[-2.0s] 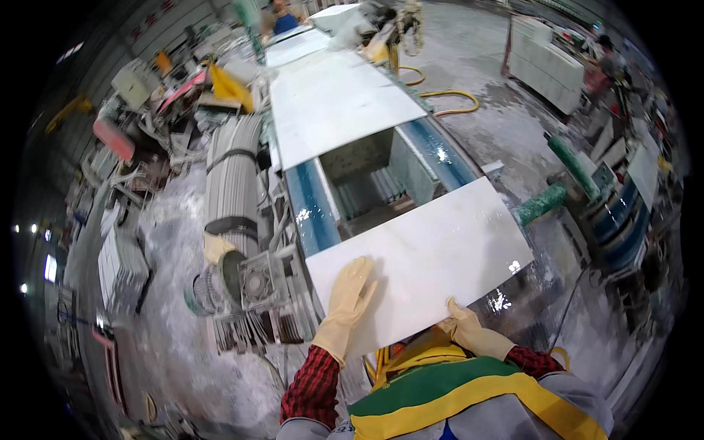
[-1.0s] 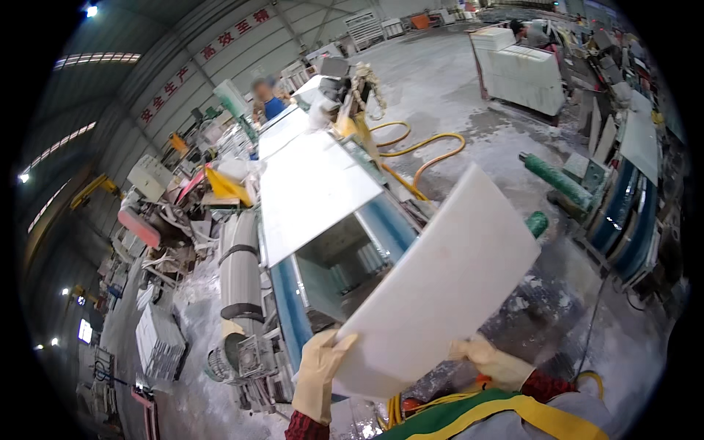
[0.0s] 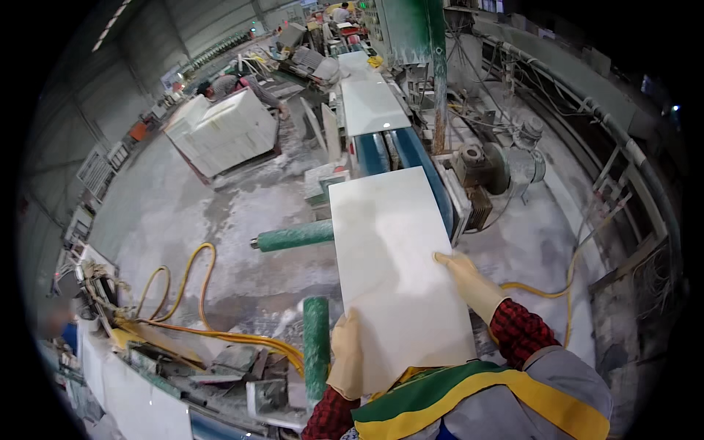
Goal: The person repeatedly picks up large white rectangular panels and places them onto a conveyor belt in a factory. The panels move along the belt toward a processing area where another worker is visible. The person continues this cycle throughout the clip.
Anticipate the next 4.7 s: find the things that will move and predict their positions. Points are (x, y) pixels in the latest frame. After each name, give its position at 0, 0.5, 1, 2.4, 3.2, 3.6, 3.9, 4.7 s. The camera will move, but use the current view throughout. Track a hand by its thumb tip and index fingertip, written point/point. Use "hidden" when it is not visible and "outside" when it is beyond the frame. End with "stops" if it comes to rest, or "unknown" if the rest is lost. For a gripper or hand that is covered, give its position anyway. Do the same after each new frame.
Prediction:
white rectangular stone panel: (396, 269) (391, 208) (396, 175) (391, 166) (388, 144) (386, 144) (376, 135) (380, 142)
left hand: (349, 307)/(351, 312) (361, 251)/(365, 259) (364, 225)/(361, 233) (362, 222)/(356, 209) (371, 208)/(356, 195) (371, 205)/(357, 192) (348, 206)/(337, 194) (275, 366)/(261, 367)
right hand: (435, 256)/(434, 254) (442, 222)/(440, 214) (454, 249)/(447, 251) (443, 235)/(444, 238) (450, 231)/(463, 243) (449, 213)/(450, 217) (390, 231)/(381, 213) (391, 217)/(382, 203)

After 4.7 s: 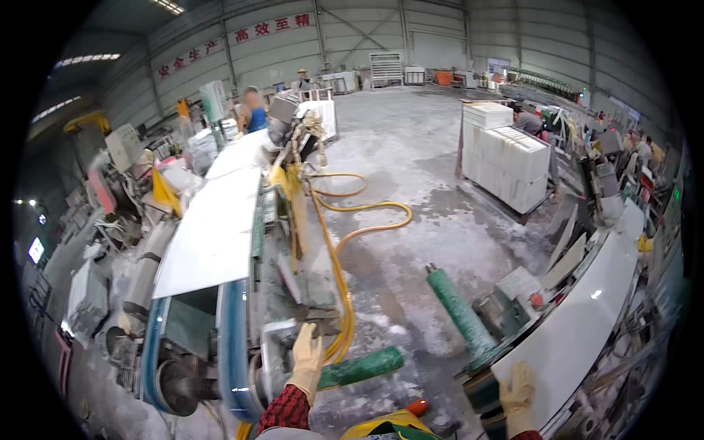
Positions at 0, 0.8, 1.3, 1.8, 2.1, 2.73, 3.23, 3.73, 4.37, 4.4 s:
white rectangular stone panel: (570, 335) (528, 349) stops
left hand: (317, 338)/(311, 326) (220, 374)/(215, 363) (165, 354)/(160, 345) stops
right hand: (503, 383)/(514, 367) outside (256, 354)/(254, 345) (243, 337)/(242, 322) (242, 336)/(242, 321) (249, 337)/(242, 324) (244, 337)/(240, 326) (245, 339)/(241, 326) (237, 338)/(233, 330) (237, 338)/(233, 330)

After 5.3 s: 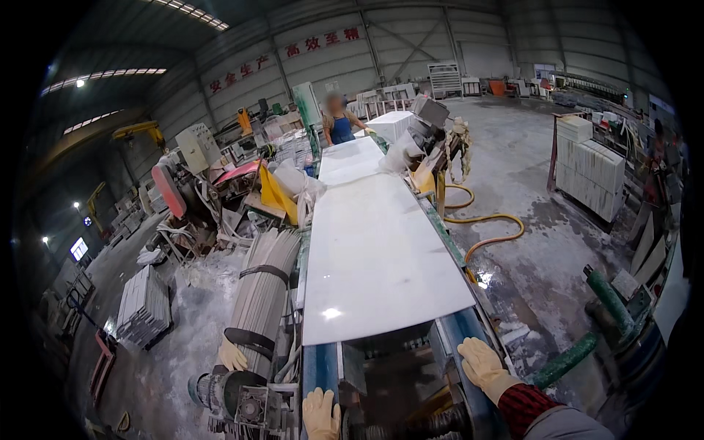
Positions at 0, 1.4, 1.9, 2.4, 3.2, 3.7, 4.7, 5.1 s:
right hand: (465, 360)/(462, 351) (470, 363)/(467, 354) (471, 365)/(468, 355) (473, 367)/(469, 355) (473, 369)/(468, 361) (463, 372)/(460, 360) (478, 372)/(474, 364) (474, 368)/(470, 358)

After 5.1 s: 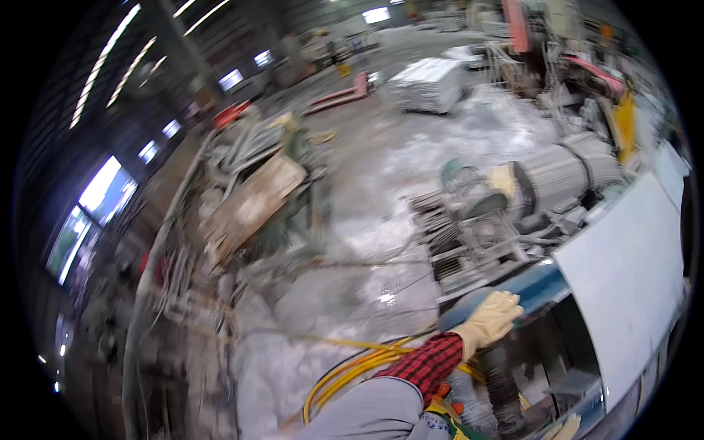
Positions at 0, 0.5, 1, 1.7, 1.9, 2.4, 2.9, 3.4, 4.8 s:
left hand: (508, 325)/(516, 311) (231, 206)/(220, 191) (134, 213)/(137, 208) (501, 297)/(510, 266) (511, 302)/(528, 284) (631, 201)/(634, 181) unknown
right hand: (562, 422)/(573, 414) (566, 418)/(576, 412) (553, 417)/(565, 409) (561, 415)/(567, 414) (575, 404)/(580, 406) (567, 410)/(583, 405) (567, 411)/(582, 407) (565, 414)/(579, 410) (563, 409)/(579, 405)

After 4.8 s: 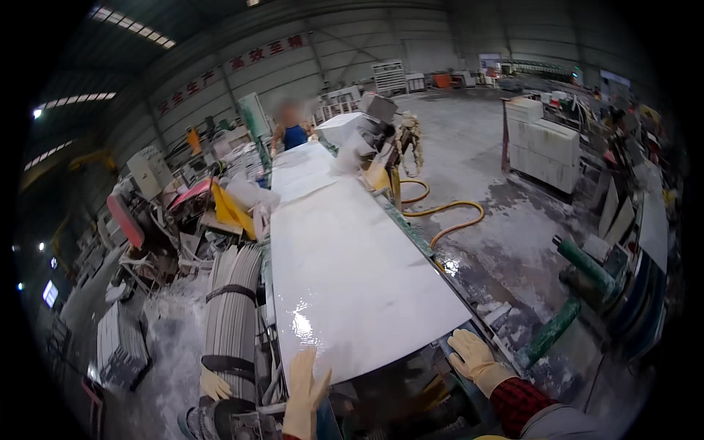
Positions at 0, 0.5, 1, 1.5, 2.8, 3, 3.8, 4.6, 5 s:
white rectangular stone panel: (368, 319) (368, 319) (368, 319) (368, 319) (368, 319) (384, 338) (423, 428) (514, 381) (618, 317)
left hand: (328, 368)/(313, 347) (339, 393)/(325, 377) (337, 395)/(325, 379) (326, 392)/(324, 381) outside outside (382, 411)/(373, 396) (415, 403)/(401, 407) (560, 332)/(553, 340)
right hand: (455, 356)/(455, 339) (464, 356)/(463, 341) (464, 358)/(464, 342) (467, 357)/(465, 344) (423, 386)/(419, 374) (386, 368)/(387, 365) outside (496, 430)/(489, 427) (623, 342)/(620, 337)

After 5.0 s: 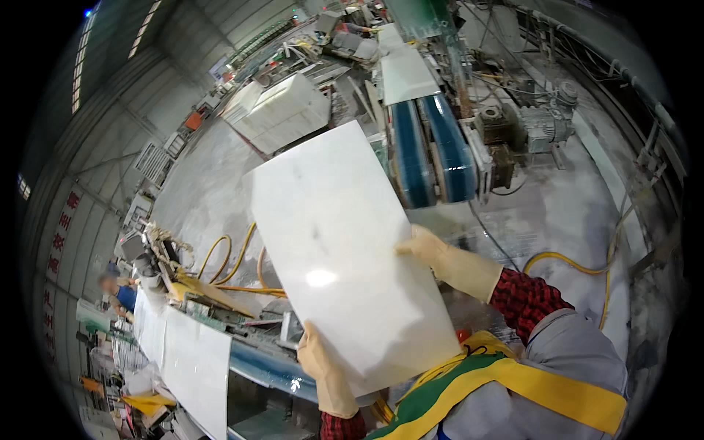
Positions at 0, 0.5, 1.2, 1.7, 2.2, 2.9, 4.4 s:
white rectangular stone panel: (347, 255) (429, 193) (414, 125) (415, 113) (413, 107) (413, 105) (404, 91)
left hand: (307, 320)/(320, 319) (384, 241)/(388, 249) (398, 184)/(407, 195) (398, 187)/(403, 208) (394, 179)/(401, 199) (399, 185)/(401, 204) (358, 280)/(357, 282)
right hand: (395, 249)/(391, 245) (471, 208)/(458, 192) (477, 200)/(476, 210) (471, 182)/(477, 198) (466, 181)/(471, 197) (469, 173)/(479, 192) (417, 174)/(410, 165)

